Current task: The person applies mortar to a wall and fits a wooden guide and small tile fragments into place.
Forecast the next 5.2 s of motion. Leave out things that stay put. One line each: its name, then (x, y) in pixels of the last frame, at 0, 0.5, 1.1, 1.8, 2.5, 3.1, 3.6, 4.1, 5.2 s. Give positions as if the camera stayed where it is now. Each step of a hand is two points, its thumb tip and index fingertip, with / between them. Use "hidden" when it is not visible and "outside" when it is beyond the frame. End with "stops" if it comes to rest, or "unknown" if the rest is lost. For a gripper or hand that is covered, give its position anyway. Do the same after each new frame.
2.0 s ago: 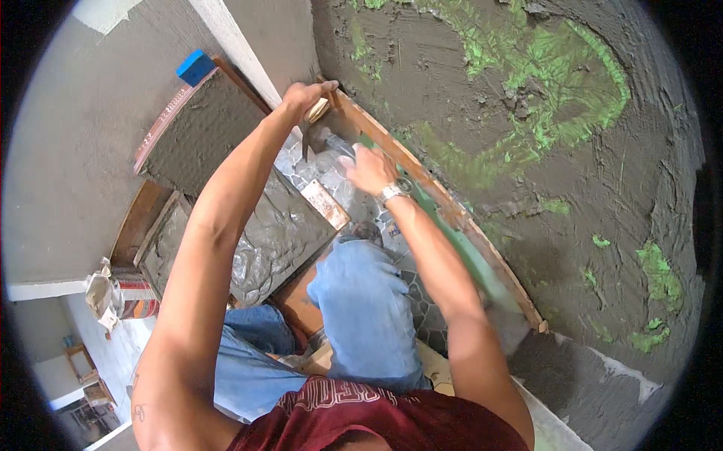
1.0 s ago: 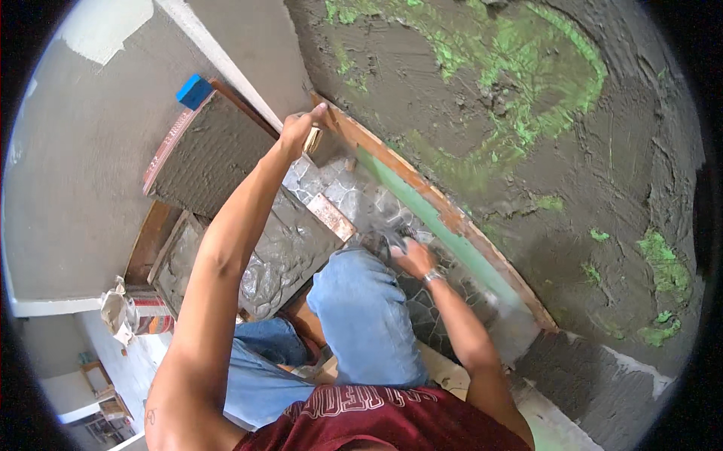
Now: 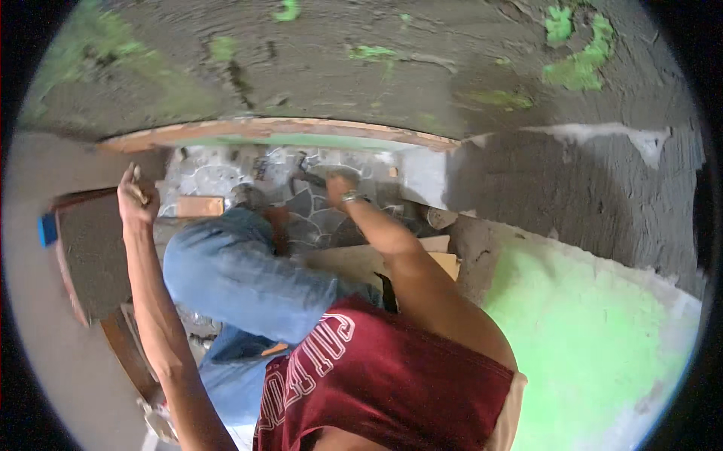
folded tan cardboard shims: (138, 194) (220, 153) (226, 158) (223, 154) (229, 157) (234, 183) (233, 171) (244, 160) (252, 153)
left hand: (130, 168)/(136, 165) (203, 122)/(215, 126) (208, 123)/(218, 129) (212, 122)/(218, 122) (211, 123)/(219, 124) (209, 158)/(222, 160) (202, 144)/(219, 146) (223, 126)/(232, 132) (235, 119)/(248, 122)
right hand: (330, 188)/(330, 182) (382, 140)/(370, 134) (377, 134)/(366, 133) (394, 133)/(383, 133) (346, 189)/(348, 188) (383, 178)/(391, 174) (280, 148)/(280, 145) (271, 158)/(272, 145) (234, 126)/(239, 113)

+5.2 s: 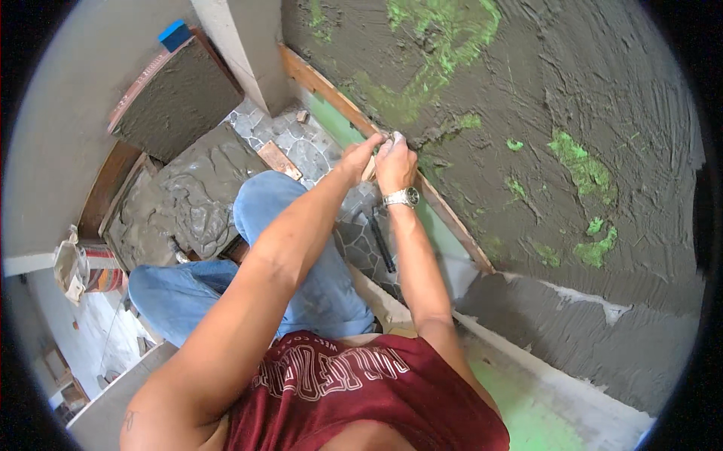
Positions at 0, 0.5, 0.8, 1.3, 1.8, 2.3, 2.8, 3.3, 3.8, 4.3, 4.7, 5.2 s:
folded tan cardboard shims: (369, 168) (355, 171) (367, 169) (363, 164) (359, 159) (355, 154) (322, 129) (367, 120) (408, 144) (407, 142) (408, 144) (395, 141)
left hand: (384, 137)/(383, 147) (380, 141)/(373, 148) (388, 137)/(382, 130) (382, 132)/(377, 129) (381, 131)/(375, 127) (357, 115)/(346, 109) (302, 97)/(319, 111) (360, 113)/(357, 104) (387, 139)/(395, 129) (385, 142)/(388, 131) (397, 151)/(390, 133) (384, 140)/(371, 151)
right hand: (388, 143)/(394, 137) (397, 169)/(405, 168) (405, 193)/(419, 182) (412, 198)/(431, 182) (410, 199)/(427, 183) (407, 200)/(426, 182) (407, 202)/(425, 184) (407, 202)/(426, 184) (406, 206)/(427, 185) stops

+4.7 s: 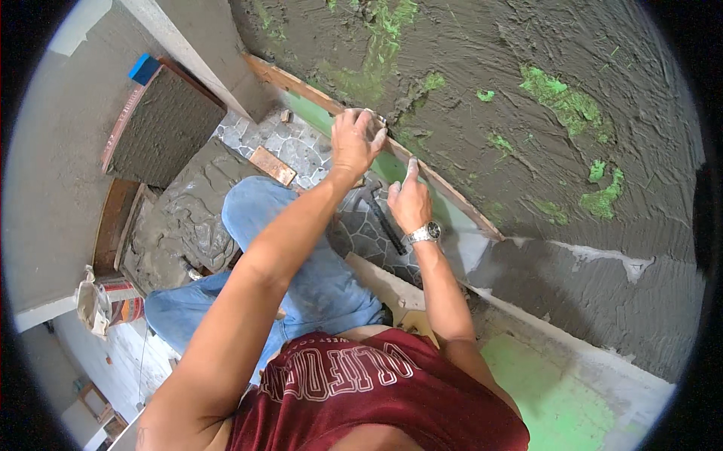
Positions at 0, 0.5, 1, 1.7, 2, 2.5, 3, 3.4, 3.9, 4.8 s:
folded tan cardboard shims: (378, 122) (374, 123) (374, 122) (373, 124) (376, 125) (375, 125) (363, 123) (375, 125) stops
left hand: (382, 132)/(371, 115) (367, 124)/(360, 137) (378, 124)/(354, 127) (383, 128)/(356, 124) (380, 123)/(365, 124) (370, 120)/(363, 122) (363, 127)/(346, 124) (380, 156)/(377, 134) (337, 105)/(338, 102) (291, 122)/(283, 114)
right hand: (398, 187)/(418, 162) (398, 188)/(417, 163) (400, 186)/(419, 162) (399, 188)/(418, 162) (400, 188)/(419, 162) (396, 186)/(416, 162) (393, 181)/(405, 169) (396, 204)/(398, 203) (400, 204)/(404, 201) (200, 160)/(213, 156)

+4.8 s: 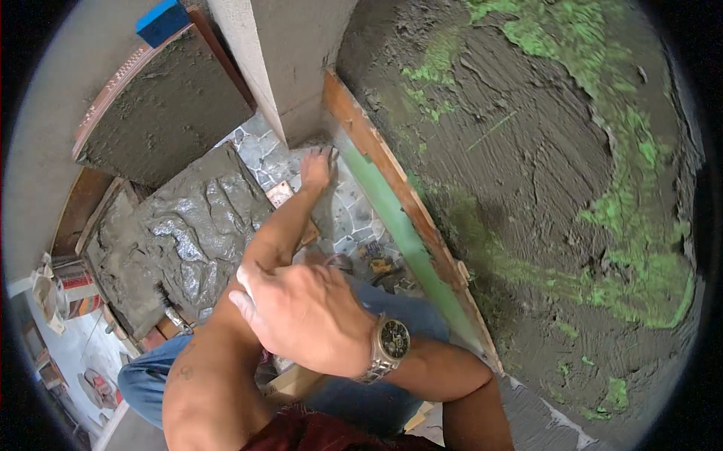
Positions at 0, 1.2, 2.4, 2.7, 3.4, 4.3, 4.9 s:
small wooden block: hidden (344, 138) (337, 129) (332, 127) hidden hidden hidden
left hand: (334, 160)/(328, 145) (348, 134)/(351, 119) (340, 118)/(347, 113) (334, 115)/(341, 111) (343, 104)/(355, 109) (246, 234)/(250, 233) (237, 335)/(239, 326)
right hand: (243, 298)/(260, 283) (239, 253)/(258, 248) (242, 246)/(259, 241) (243, 246)/(258, 240) (247, 239)/(262, 233) (404, 308)/(405, 304) (378, 258)/(379, 252)

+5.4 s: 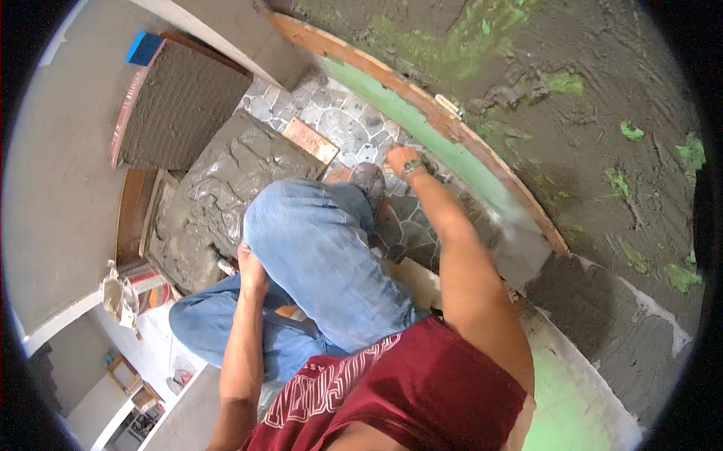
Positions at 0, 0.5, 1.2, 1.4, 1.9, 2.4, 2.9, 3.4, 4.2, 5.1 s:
brown corrugated cardboard piece: (392, 151) (260, 98) (174, 141) (176, 151) (185, 151) (191, 137) (254, 28) (296, 21) (241, 11) (197, 122)
blue printed cardboard piece: (334, 141) (220, 129) (132, 190) (132, 189) (148, 191) (155, 171) (228, 33) (226, 23) (224, 10) (154, 160)
left hand: (267, 236)/(271, 229) (214, 137)/(229, 118) (154, 164)/(158, 151) (156, 164)/(159, 151) (159, 173)/(165, 147) (173, 161)/(174, 141) (244, 35)/(250, 20) (289, 24)/(297, 16) (232, 18)/(226, 19) (180, 152)/(175, 129)
right hand: (393, 158)/(394, 156) (252, 115)/(267, 107) (173, 158)/(184, 151) (173, 174)/(184, 169) (170, 168)/(182, 148) (177, 163)/(185, 154) (256, 137)/(258, 131) (234, 175)/(229, 172) (246, 81)/(255, 79) (176, 144)/(185, 137)

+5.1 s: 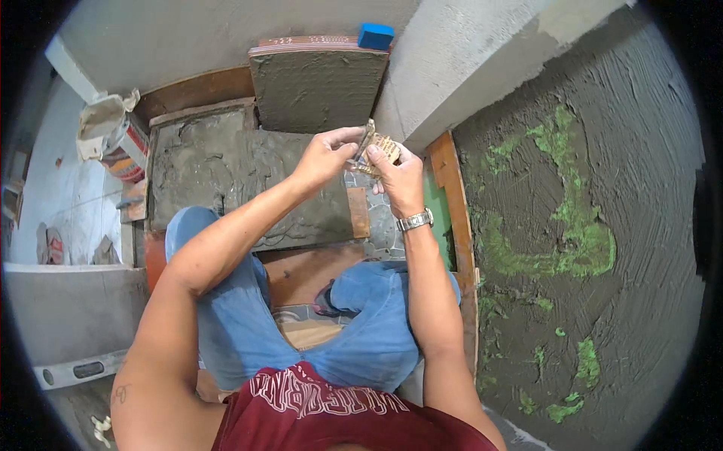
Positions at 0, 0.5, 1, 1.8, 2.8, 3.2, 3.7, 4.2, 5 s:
brown corrugated cardboard piece: (384, 151) (386, 152) (383, 145) (382, 143) (376, 142) (376, 141) (364, 149) (365, 148) (358, 146)
blue printed cardboard piece: (365, 142) (370, 142) (366, 142) (371, 150) (368, 151) (371, 150) (366, 153) (358, 157) (347, 150)
left hand: (354, 148)/(363, 130) (362, 146)/(371, 134) (362, 143)/(364, 143) (366, 155)/(358, 146) (361, 151)/(363, 135) (360, 152)/(360, 145) (361, 163)/(367, 153) (351, 170)/(358, 156) (341, 155)/(344, 145)
right hand: (373, 149)/(372, 149) (376, 151)/(377, 152) (378, 154)/(378, 153) (396, 137)/(379, 144) (381, 149)/(376, 158) (375, 152)/(370, 161) (371, 157)/(372, 153) (362, 156)/(363, 165) (353, 157)/(357, 149)

